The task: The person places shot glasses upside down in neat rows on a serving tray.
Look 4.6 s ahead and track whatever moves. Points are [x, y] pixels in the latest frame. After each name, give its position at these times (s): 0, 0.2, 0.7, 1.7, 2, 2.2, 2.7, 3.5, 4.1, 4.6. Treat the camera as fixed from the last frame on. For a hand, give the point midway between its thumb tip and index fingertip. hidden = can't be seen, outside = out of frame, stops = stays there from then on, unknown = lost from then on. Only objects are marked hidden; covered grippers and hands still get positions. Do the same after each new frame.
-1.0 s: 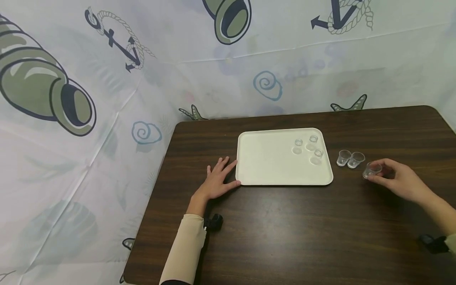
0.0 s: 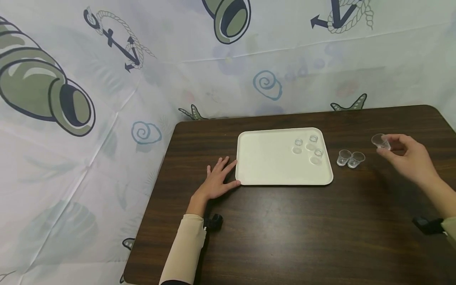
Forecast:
clear shot glass: [381, 142] [374, 135] [336, 136] hidden hidden hidden hidden hidden [302, 161] [302, 161]
right hand: [374, 144] [368, 136] [330, 137] [304, 155] [300, 161] [299, 161] [296, 162] [291, 162] [307, 148] [335, 146]

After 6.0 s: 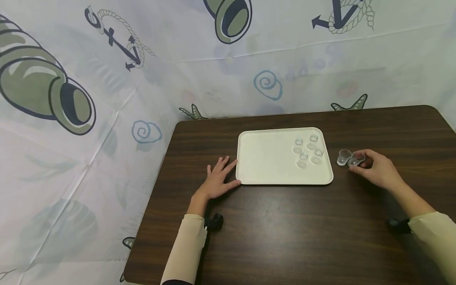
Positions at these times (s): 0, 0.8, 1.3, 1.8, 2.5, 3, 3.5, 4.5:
clear shot glass: [356, 159] [358, 160] [366, 158] [369, 149] [335, 138] [304, 142] [288, 146] hidden
right hand: [346, 161] [347, 162] [355, 160] [361, 150] [329, 139] [300, 142] [286, 145] [278, 150]

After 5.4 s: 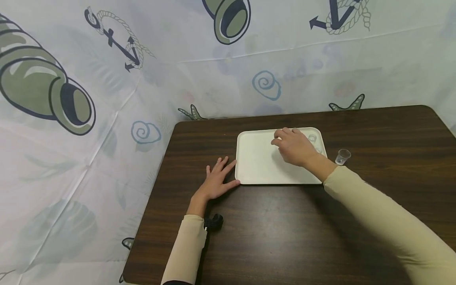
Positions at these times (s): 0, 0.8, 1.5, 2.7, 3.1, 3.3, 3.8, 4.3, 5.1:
clear shot glass: [343, 157] [343, 157] [343, 157] [343, 157] [343, 156] [343, 156] [343, 156] [350, 151] [340, 139]
right hand: [271, 145] [294, 134] [328, 139] [332, 157] [332, 158] [333, 159] [333, 158] [338, 153] [334, 142]

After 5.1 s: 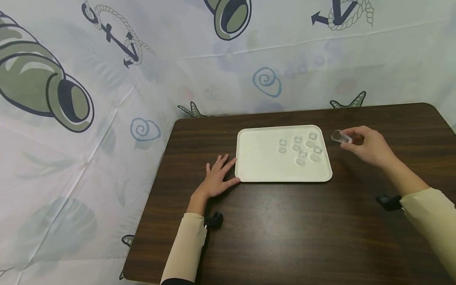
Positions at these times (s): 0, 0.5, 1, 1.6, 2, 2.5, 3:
clear shot glass: [341, 138] [315, 142] [294, 153] hidden hidden hidden hidden
right hand: [335, 140] [309, 144] [291, 152] [286, 155] [284, 159] stops

